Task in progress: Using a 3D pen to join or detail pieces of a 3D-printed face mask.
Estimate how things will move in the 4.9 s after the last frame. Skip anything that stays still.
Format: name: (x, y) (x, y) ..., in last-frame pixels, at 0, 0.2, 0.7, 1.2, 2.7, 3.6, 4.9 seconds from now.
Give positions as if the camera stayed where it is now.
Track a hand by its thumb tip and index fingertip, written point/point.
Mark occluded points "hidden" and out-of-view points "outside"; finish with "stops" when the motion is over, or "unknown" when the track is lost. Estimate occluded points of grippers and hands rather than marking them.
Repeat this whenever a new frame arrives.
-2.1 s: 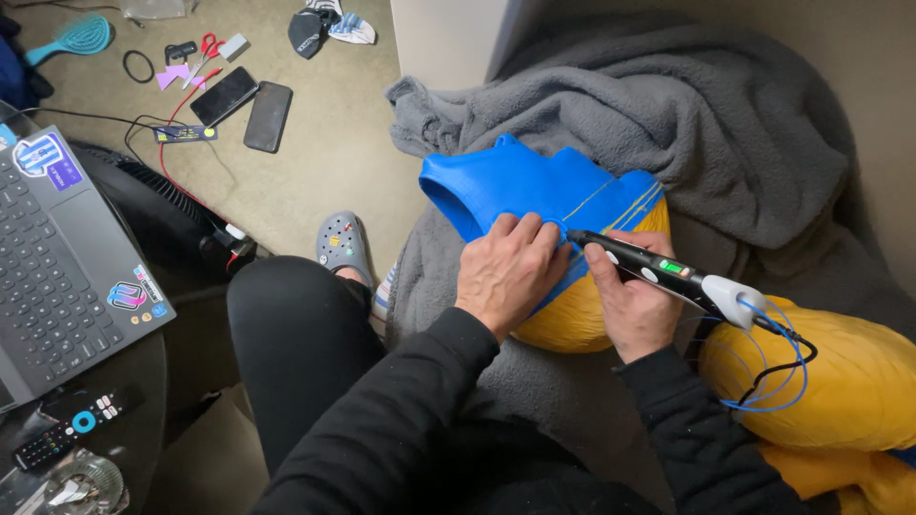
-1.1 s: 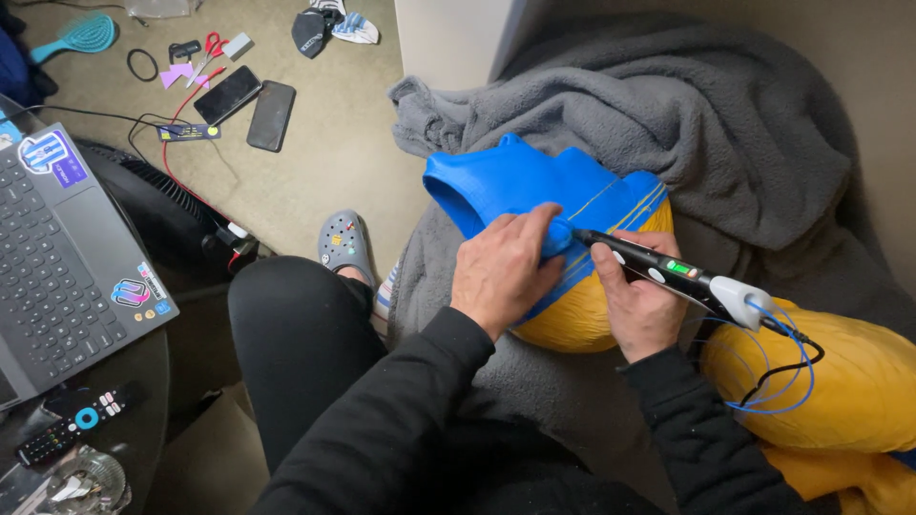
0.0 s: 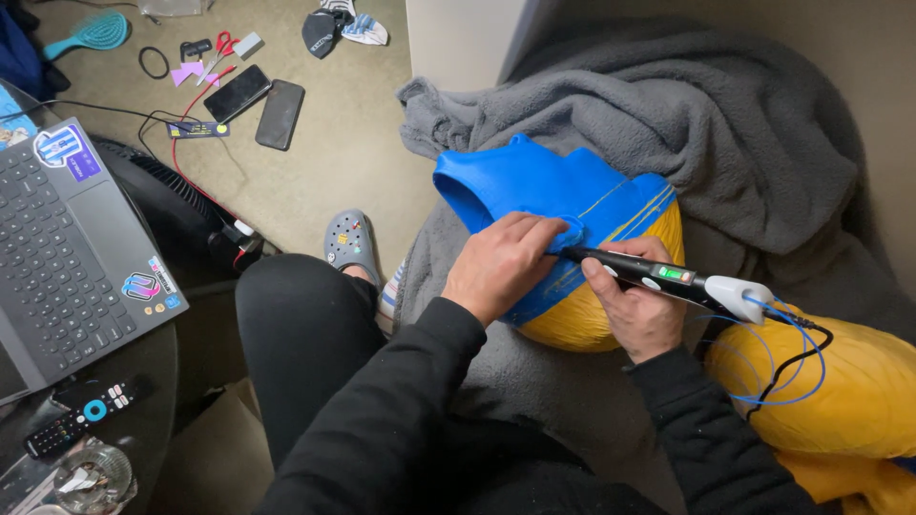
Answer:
black and white 3D pen: (670, 279) (670, 280) (672, 281) (662, 282) (632, 316) (644, 304) (645, 307)
left hand: (551, 260)/(561, 227) (551, 258)/(557, 237) (555, 256)/(555, 238) (548, 262)/(546, 235) (546, 256)/(551, 232) (549, 251)/(548, 242) (547, 254)/(548, 234)
right hand: (587, 263)/(609, 254) (587, 263)/(610, 254) (588, 263)/(611, 255) (582, 267)/(604, 258) (566, 280)/(593, 263) (577, 267)/(607, 256) (574, 273)/(600, 260)

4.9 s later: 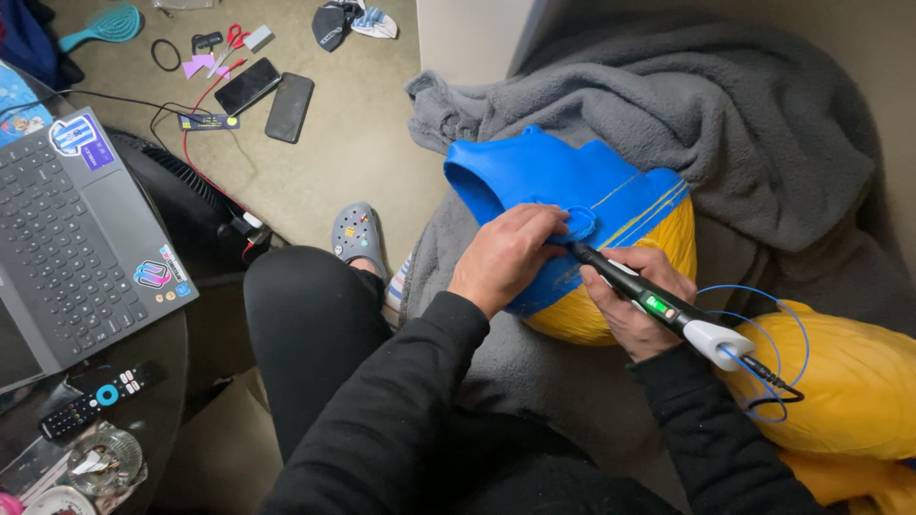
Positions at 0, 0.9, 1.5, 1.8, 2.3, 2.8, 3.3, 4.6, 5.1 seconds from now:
black and white 3D pen: (657, 305) (655, 304) (673, 288) (665, 292) (675, 287) (671, 275) (672, 276) (673, 269) (661, 270)
left hand: (557, 250)/(559, 230) (558, 248)/(562, 231) (566, 248)/(557, 238) (567, 251)/(557, 238) (570, 250)/(554, 239) (573, 241)/(564, 232) (573, 250)/(572, 227) (565, 249)/(561, 199) (559, 245)/(564, 207)
right hand: (584, 269)/(612, 256) (582, 270)/(610, 257) (602, 252)/(630, 245) (591, 259)/(617, 251) (599, 252)/(628, 244) (598, 245)/(626, 238) (595, 251)/(620, 244) (596, 245)/(622, 238) (586, 250)/(610, 243)

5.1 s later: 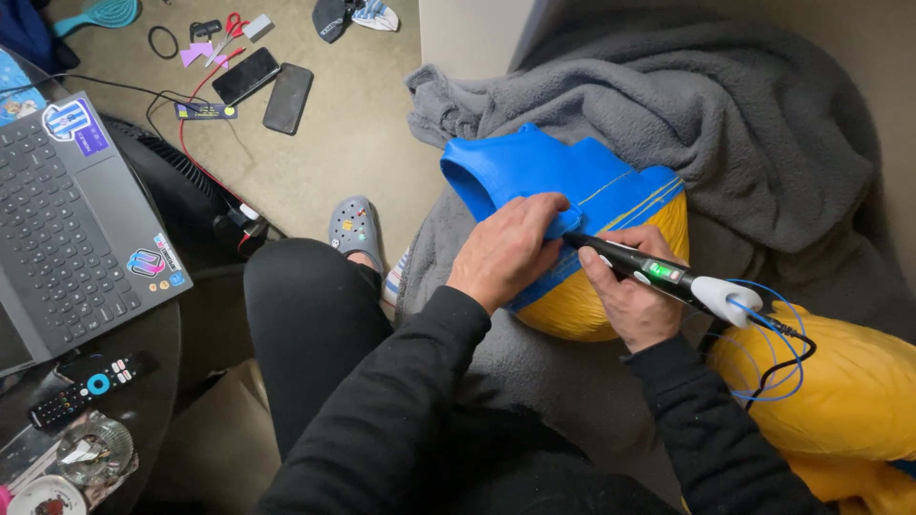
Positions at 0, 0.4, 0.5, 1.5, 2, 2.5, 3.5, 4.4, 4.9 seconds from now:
black and white 3D pen: (658, 272) (665, 272) (663, 271) (688, 243) (684, 244) (680, 252) (682, 264) stops
left hand: (556, 245)/(562, 207) (555, 245)/(565, 204) (556, 246)/(565, 205) (558, 254)/(563, 233) (561, 253)/(568, 241) (563, 250)/(565, 214) (561, 251)/(569, 215) (565, 249)/(569, 226) (566, 250)/(568, 227)
right hand: (583, 251)/(608, 244) (589, 248)/(615, 241) (585, 250)/(610, 241) (603, 232)/(628, 227) (602, 231)/(627, 226) (598, 240)/(622, 235) (600, 244)/(624, 240) (603, 235)/(627, 232) (605, 235)/(630, 231)

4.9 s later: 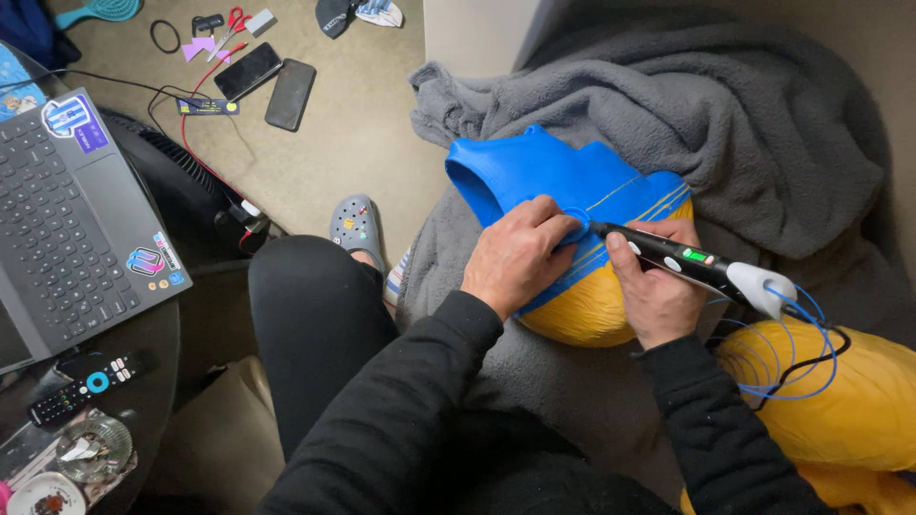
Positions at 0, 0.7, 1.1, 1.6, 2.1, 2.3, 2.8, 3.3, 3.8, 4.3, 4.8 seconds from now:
black and white 3D pen: (690, 263) (690, 262) (694, 259) (680, 266) (667, 270) (664, 271) (656, 278) (649, 290) stops
left hand: (572, 251)/(574, 228) (566, 251)/(568, 180) (560, 253)/(560, 174) (559, 247)/(541, 165) (558, 246)/(538, 162) (557, 247)/(545, 170) (557, 248)/(550, 170) (548, 246)/(552, 172) (546, 247)/(555, 172) (555, 239)/(555, 172) (549, 244)/(560, 177)
right hand: (612, 237)/(637, 232) (611, 235)/(636, 231) (612, 238)/(636, 234) (599, 246)/(623, 241) (586, 252)/(610, 242) (583, 254)/(608, 242) (579, 256)/(604, 242) (577, 262)/(604, 246) stops

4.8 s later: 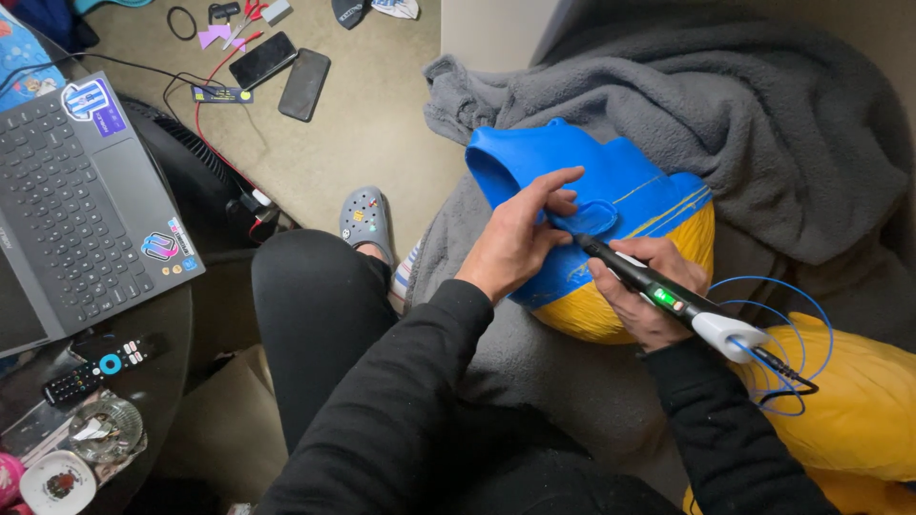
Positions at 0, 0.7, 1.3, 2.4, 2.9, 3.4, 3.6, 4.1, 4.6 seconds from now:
black and white 3D pen: (666, 296) (693, 290) (694, 285) (693, 282) (702, 278) (712, 269) (709, 268) (701, 274) (699, 276)
left hand: (563, 240)/(577, 171) (572, 246)/(582, 228) (579, 246)/(584, 233) (586, 249)/(588, 220) (588, 247)/(588, 224) (591, 243)/(586, 224) (593, 243)/(583, 224) (588, 242)/(583, 224) (580, 240)/(588, 200)
right hand: (591, 264)/(622, 247) (619, 249)/(651, 244) (618, 248)/(649, 245) (615, 250)/(644, 246) (622, 248)/(650, 245) (632, 240)/(661, 235) (632, 236)/(662, 232) (619, 245)/(648, 241) (619, 248)/(645, 243)

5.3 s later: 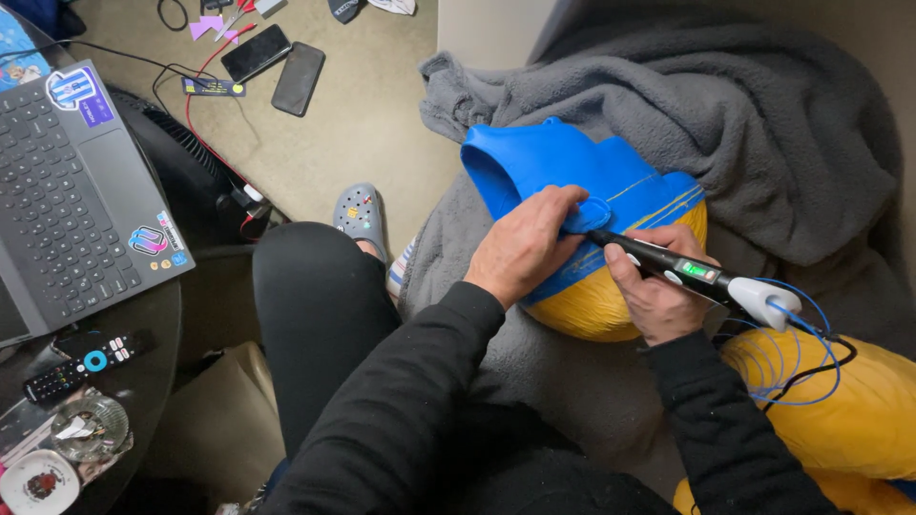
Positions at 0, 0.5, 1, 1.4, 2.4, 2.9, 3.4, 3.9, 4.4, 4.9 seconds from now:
black and white 3D pen: (690, 275) (695, 266) (707, 258) (704, 254) (668, 222) (677, 222) (687, 224) (688, 222) (685, 224) (678, 224)
blue and yellow 3D-printed mask: (594, 225) (592, 223) (588, 223) (588, 224) (569, 205) stops
left hand: (578, 237)/(583, 195) (577, 236)/(575, 198) (588, 235)/(587, 203) (591, 232)/(582, 217) (547, 178)/(539, 120) (561, 185)/(566, 158) (568, 184)/(571, 168) stops
right hand: (610, 246)/(636, 242) (618, 239)/(646, 236) (627, 230)/(653, 229) (626, 226)/(653, 225) (592, 193)/(616, 189) (599, 194)/(624, 189) (608, 191)/(635, 191) (610, 189)/(636, 188) (605, 192)/(633, 187) (597, 194)/(624, 188)

